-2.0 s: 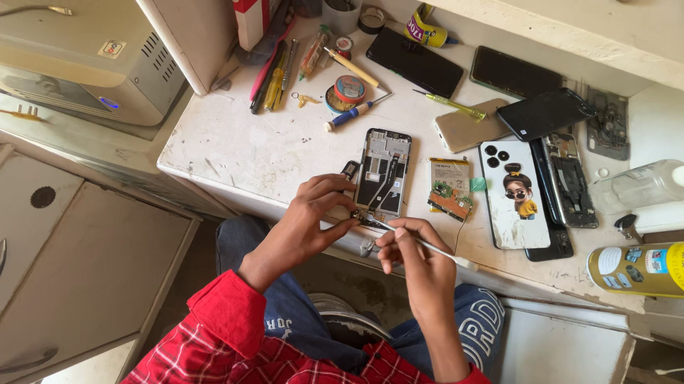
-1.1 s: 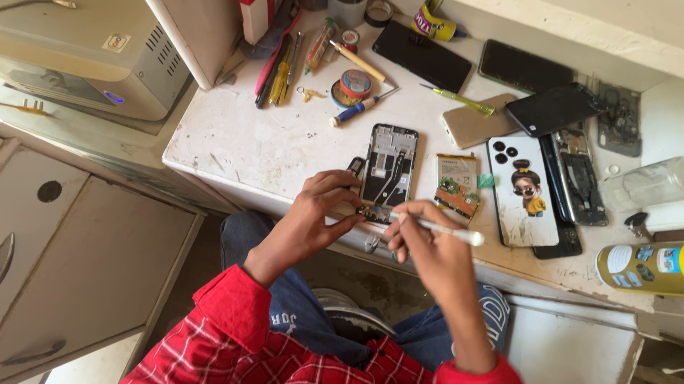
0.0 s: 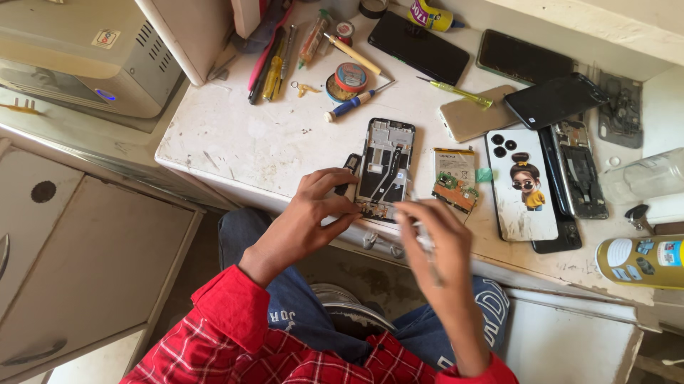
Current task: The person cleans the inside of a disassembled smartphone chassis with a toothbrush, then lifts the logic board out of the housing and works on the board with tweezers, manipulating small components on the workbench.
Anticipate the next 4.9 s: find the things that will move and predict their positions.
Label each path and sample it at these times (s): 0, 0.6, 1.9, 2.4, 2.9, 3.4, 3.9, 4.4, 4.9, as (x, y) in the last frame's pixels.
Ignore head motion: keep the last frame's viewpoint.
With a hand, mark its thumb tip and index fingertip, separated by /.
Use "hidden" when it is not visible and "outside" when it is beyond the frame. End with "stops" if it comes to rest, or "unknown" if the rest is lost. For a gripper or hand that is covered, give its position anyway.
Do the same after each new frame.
metal pry tool: (423, 237) (393, 221) (407, 217) (414, 235) (397, 227) (394, 220) (440, 209) (412, 250) (422, 229)
left hand: (350, 222)/(358, 212) (353, 222)/(358, 211) (356, 221)/(359, 205) (379, 236)/(381, 199) (375, 237)/(381, 194) (375, 234)/(381, 192) (376, 236)/(378, 200) (398, 189)/(398, 155) (382, 227)/(384, 196)
right hand: (396, 218)/(394, 206) (376, 212)/(375, 201) (392, 206)/(390, 191) (400, 207)/(402, 178) (387, 194)/(389, 164) (384, 190)/(389, 156) (433, 199)/(437, 176) (405, 248)/(411, 216) (416, 232)/(406, 207)

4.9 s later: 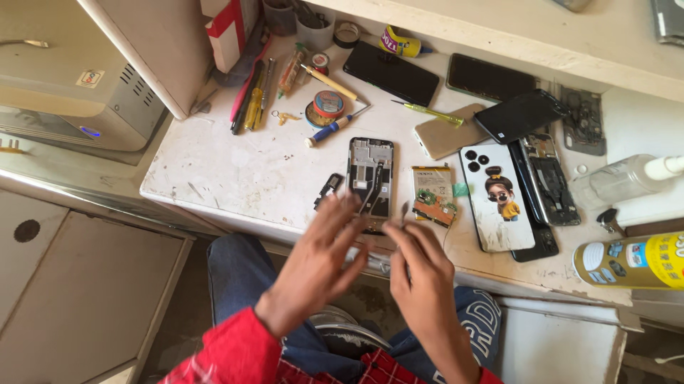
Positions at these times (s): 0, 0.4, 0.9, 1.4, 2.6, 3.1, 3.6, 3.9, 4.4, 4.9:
black smartphone chassis: (369, 185) (369, 185) (369, 185) (369, 185) (370, 157) (365, 171) (364, 185) (392, 169) (391, 171) (385, 168)
metal pry tool: (405, 245) (378, 232) (294, 168) (303, 163) (288, 172) stops
left hand: (367, 246)/(366, 215) (359, 275)/(359, 240) (284, 182)/(288, 171) (283, 195)/(289, 165) (357, 197)/(350, 181) (342, 185)/(343, 195) (354, 202)/(353, 195) (372, 180)/(371, 181) (372, 179)/(373, 181) (366, 174)/(368, 179)
right hand: (401, 249)/(389, 224) (381, 251)/(365, 222) (426, 224)/(439, 189) (426, 226)/(433, 198) (419, 229)/(432, 192) (418, 228)/(429, 195) (419, 227)/(430, 195) stops

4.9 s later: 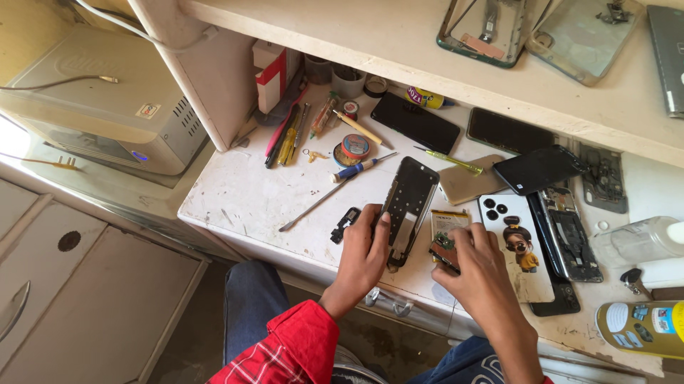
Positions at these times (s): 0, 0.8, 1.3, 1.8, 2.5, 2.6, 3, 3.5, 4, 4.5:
black smartphone chassis: (406, 210) (405, 200) (411, 193) (413, 193) (397, 203) (393, 201) (388, 202) (384, 209) stops
pink toothbrush: (282, 125) (294, 111) (297, 106) (350, 178) (437, 297) (448, 298) (426, 314) (378, 303) (371, 270) (382, 228)
left hand: (386, 213)/(388, 218) (407, 257)/(399, 231) (410, 266)/(401, 224) (408, 254)/(399, 219) (381, 212)/(380, 209) (377, 215)/(378, 209) (363, 196)/(400, 190) (351, 195)/(401, 202) (354, 198)/(400, 203) (357, 199)/(402, 206)
right hand: (438, 273)/(451, 235) (273, 145)/(266, 145) (285, 146)/(275, 142) (240, 124)/(236, 121) (475, 334)/(452, 304) (467, 346)/(444, 316) (438, 376)/(441, 337) (390, 348)/(388, 314) (383, 318)/(380, 285) (384, 272)/(382, 242)

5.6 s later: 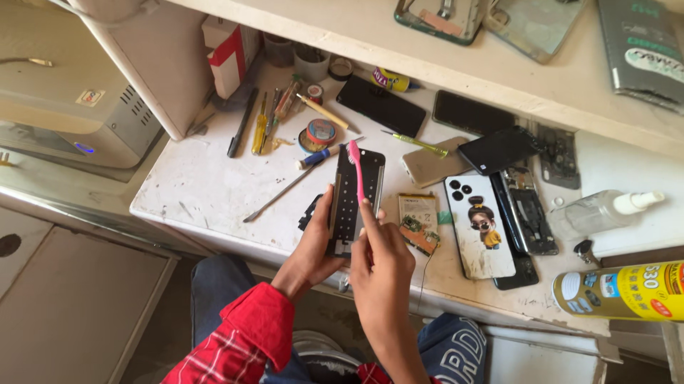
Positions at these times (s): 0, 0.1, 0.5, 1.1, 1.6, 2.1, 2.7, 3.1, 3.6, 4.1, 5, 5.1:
pink toothbrush: (360, 190) (358, 192) (360, 216) (384, 281) (423, 259) (397, 215) (393, 216) (393, 216) (396, 213) (396, 213) (391, 288) (391, 281)
left hand: (328, 188)/(367, 200) (328, 183)/(369, 197) (325, 175)/(371, 188) (328, 172)/(339, 167) (322, 170)/(359, 177) (328, 176)/(354, 170) (338, 180)/(353, 169) (340, 181)/(352, 169) (341, 183)/(349, 168) (347, 183)/(351, 166) (326, 172)/(344, 167) (329, 173)/(345, 167)
right hand: (364, 234)/(364, 199) (363, 240)/(363, 204) (367, 266)/(368, 229) (392, 338)/(393, 298) (421, 304)/(419, 274) (375, 237)/(384, 232) (389, 245)/(385, 238) (384, 241)/(381, 242) (390, 239)/(385, 238) (383, 241)/(384, 240) (397, 330)/(401, 295) (397, 322)/(402, 289)

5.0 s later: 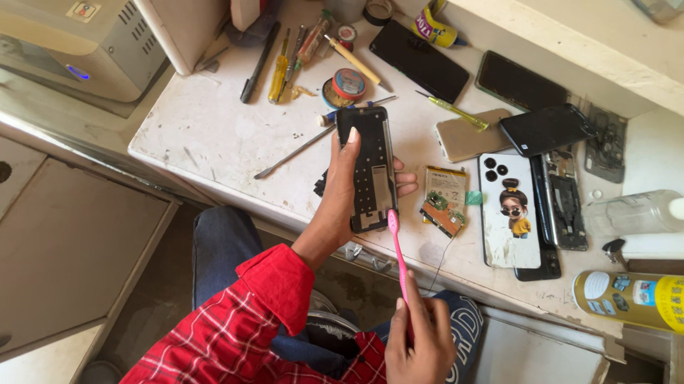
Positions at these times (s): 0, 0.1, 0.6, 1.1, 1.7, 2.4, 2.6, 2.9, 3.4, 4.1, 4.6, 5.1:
black smartphone chassis: (368, 169) (367, 170) (373, 177) (377, 182) (379, 188) (375, 186) (371, 181) (378, 186) (379, 190) (383, 189) (382, 188) (377, 190)
pink toothbrush: (402, 263) (402, 256) (398, 238) (399, 232) (395, 236) (407, 184) (391, 221) (407, 186) (415, 186) (404, 211) (412, 202) (388, 229)
left hand: (350, 133)/(369, 129) (354, 134)/(371, 129) (357, 139)/(377, 134) (357, 142)/(389, 152) (366, 141)/(398, 158) (368, 145)/(386, 148) (360, 137)/(398, 157) (368, 144)/(389, 149) (371, 153)/(385, 148) (373, 146)/(399, 165) (372, 148)/(384, 149) (369, 146)/(402, 168)
right hand: (403, 306)/(412, 273) (403, 298)/(414, 266) (399, 274)/(407, 240) (396, 273)/(406, 236) (387, 277)/(406, 241) (393, 235)/(414, 198) (380, 268)/(401, 228) (396, 239)/(417, 201) (407, 232)/(421, 200) (393, 260)/(409, 227) (403, 249)/(418, 214) (372, 275)/(396, 240)

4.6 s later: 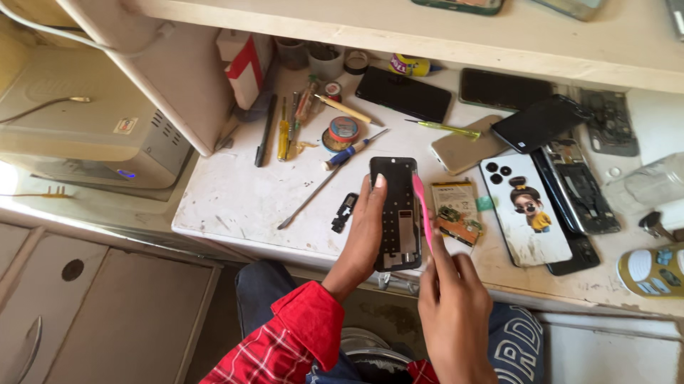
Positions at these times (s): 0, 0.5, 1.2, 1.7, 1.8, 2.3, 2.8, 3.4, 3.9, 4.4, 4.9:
black smartphone chassis: (395, 213) (390, 216) (395, 222) (384, 211) (392, 215) (393, 218) (399, 219) (398, 219) (397, 219) (385, 208) (380, 203)
pink toothbrush: (426, 220) (411, 250) (421, 250) (413, 255) (417, 232) (422, 205) (449, 185) (454, 184) (427, 172) (387, 296) (399, 289)
left hand: (376, 179)/(390, 177) (373, 178)/(409, 190) (376, 188)/(383, 182) (363, 177)/(399, 188) (373, 181)/(397, 186) (365, 180)/(409, 195) (377, 178)/(427, 210) (369, 176)/(425, 205) (365, 173)/(420, 205) (341, 171)/(401, 180) (337, 171)/(403, 186)
right hand: (428, 267)/(435, 229) (407, 299)/(421, 260) (421, 296)/(432, 261) (411, 302)/(421, 266) (416, 285)/(428, 240) (423, 252)/(431, 219) (485, 215)/(466, 183) (489, 209)/(468, 177) (470, 202)/(444, 169) (404, 340)/(399, 301) (417, 340)/(419, 300)

